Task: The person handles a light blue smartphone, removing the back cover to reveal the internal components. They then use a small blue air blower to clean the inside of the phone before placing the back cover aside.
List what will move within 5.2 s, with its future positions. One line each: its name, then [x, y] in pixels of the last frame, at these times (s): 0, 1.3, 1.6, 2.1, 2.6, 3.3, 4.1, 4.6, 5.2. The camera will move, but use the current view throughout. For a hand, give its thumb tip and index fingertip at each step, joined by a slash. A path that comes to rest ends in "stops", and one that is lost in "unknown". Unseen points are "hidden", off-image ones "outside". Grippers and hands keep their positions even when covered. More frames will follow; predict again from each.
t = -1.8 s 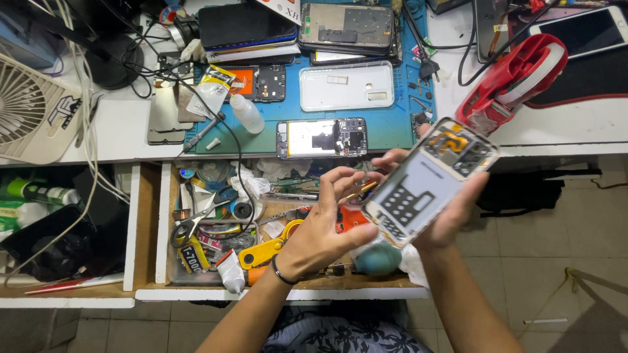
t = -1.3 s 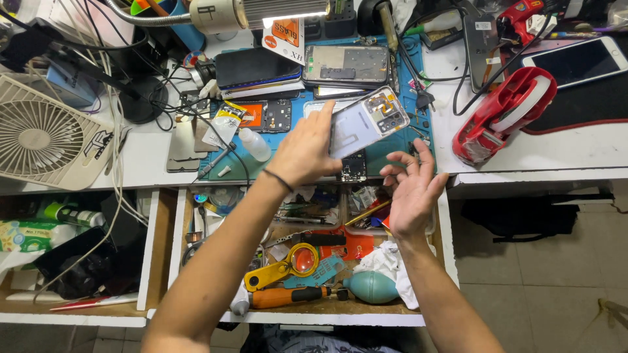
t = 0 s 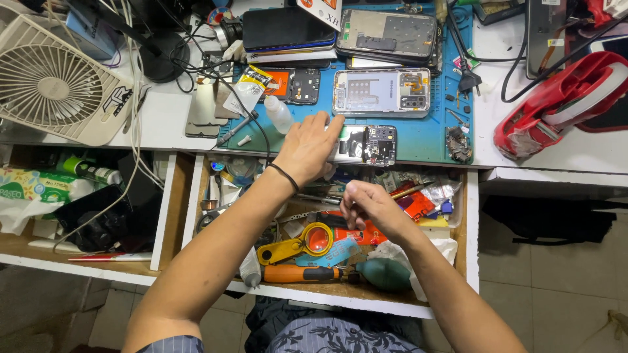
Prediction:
light blue phone back frame: [382, 92] [382, 92] [382, 92] [382, 92] [382, 92] [382, 92] [377, 88] [369, 130] [380, 139]
opened smartphone with exposed battery: [353, 145] [347, 174] [351, 175] [394, 154] [396, 151] [390, 146] [393, 146] [407, 153] [405, 156]
left hand: [324, 166]/[337, 124] [357, 173]/[354, 171] [356, 174]/[351, 172] [316, 128]/[315, 128] [321, 131]/[316, 131] [304, 137]/[306, 124] [322, 87]/[322, 98] [326, 135]/[327, 147] [309, 132]/[311, 124]
right hand: [350, 184]/[348, 206] [347, 187]/[351, 167] [349, 188]/[353, 169] [398, 161]/[405, 150] [400, 159]/[407, 149] [400, 160]/[407, 147] [401, 160]/[407, 147] [422, 172]/[427, 137] [417, 173]/[426, 134]

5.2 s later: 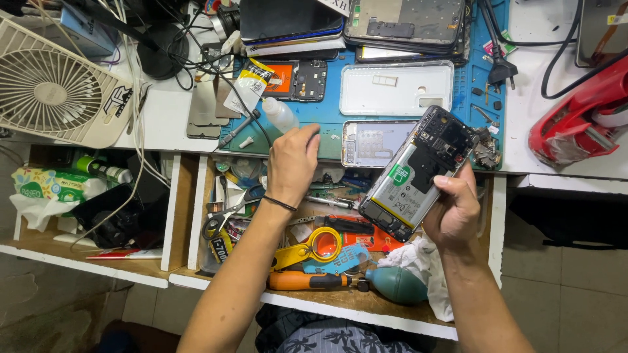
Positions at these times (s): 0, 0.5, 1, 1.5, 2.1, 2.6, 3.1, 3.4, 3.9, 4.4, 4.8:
opened smartphone with exposed battery: [420, 174] [414, 173] [346, 214] [346, 214] [350, 209] [349, 212] [347, 215] [347, 216] [348, 214] [352, 211] [352, 211]
left hand: [314, 135]/[317, 125] [322, 132]/[321, 135] [331, 109]/[328, 117] [376, 79]/[368, 86] [362, 79]/[359, 84] [327, 119]/[332, 116] [320, 131]/[321, 129] [327, 130]/[326, 132] [332, 115]/[328, 122] [364, 91]/[362, 94] [362, 89]/[361, 87]
right hand: [435, 185]/[448, 138] [429, 188]/[436, 144] [360, 213]/[350, 184] [358, 208]/[346, 188] [362, 208]/[352, 181] [363, 209]/[352, 183] [359, 210]/[351, 185] [359, 211]/[349, 183] [359, 209]/[349, 183] [365, 205]/[355, 184] [364, 207]/[354, 184]

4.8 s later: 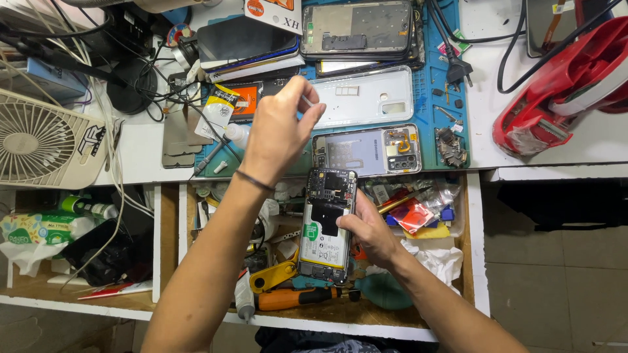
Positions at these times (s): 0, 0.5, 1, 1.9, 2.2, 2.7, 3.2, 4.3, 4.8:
light blue phone back frame: [367, 151] [367, 151] [367, 151] [328, 153] [346, 128] [403, 91] [392, 101] stops
opened smartphone with exposed battery: [328, 226] [316, 247] [334, 225] [329, 256] [324, 270] [330, 240] [340, 210] [330, 230] [325, 228]
left hand: [317, 107]/[315, 106] [255, 187]/[260, 179] [278, 192]/[276, 183] [276, 174]/[265, 178] [290, 148]/[280, 151] [349, 107]/[341, 108] [267, 173]/[268, 159] [314, 256]/[312, 242] [311, 256]/[309, 239]
right hand: [339, 220]/[328, 198] [328, 243]/[311, 217] [348, 222]/[334, 194] [342, 250]/[319, 222] [334, 258]/[306, 237] [346, 231]/[327, 214] [354, 207]/[346, 182] [336, 218]/[331, 195] [332, 224]/[318, 219]

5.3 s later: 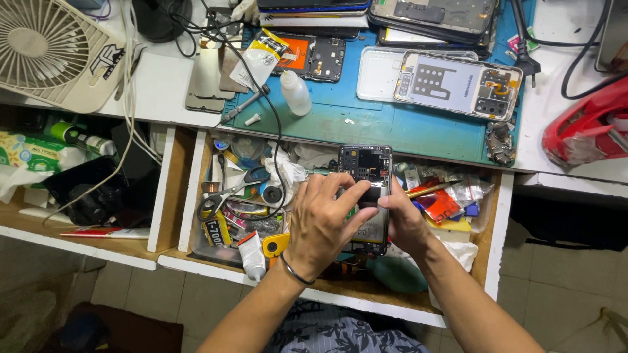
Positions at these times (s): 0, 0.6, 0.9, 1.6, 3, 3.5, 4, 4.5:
opened smartphone with exposed battery: [364, 200] [364, 201] [381, 193] [388, 193] [378, 202] [381, 199] [371, 207] [375, 203]
white glue tube: [251, 256] [251, 256] [251, 256] [251, 256] [251, 256] [238, 240] [345, 207] [345, 203]
left hand: [374, 211]/[368, 187] [372, 196]/[374, 198] [338, 184]/[347, 178] [236, 114]/[236, 107] [234, 270]/[245, 245] [242, 256]/[222, 228] [348, 227]/[317, 160] [311, 199]/[310, 177]
right hand: [383, 201]/[368, 177] [375, 200]/[366, 183] [401, 183]/[384, 166] [389, 180]/[388, 160] [386, 196]/[373, 187] [391, 198]/[377, 185] [367, 218]/[359, 198] [355, 218]/[356, 204]

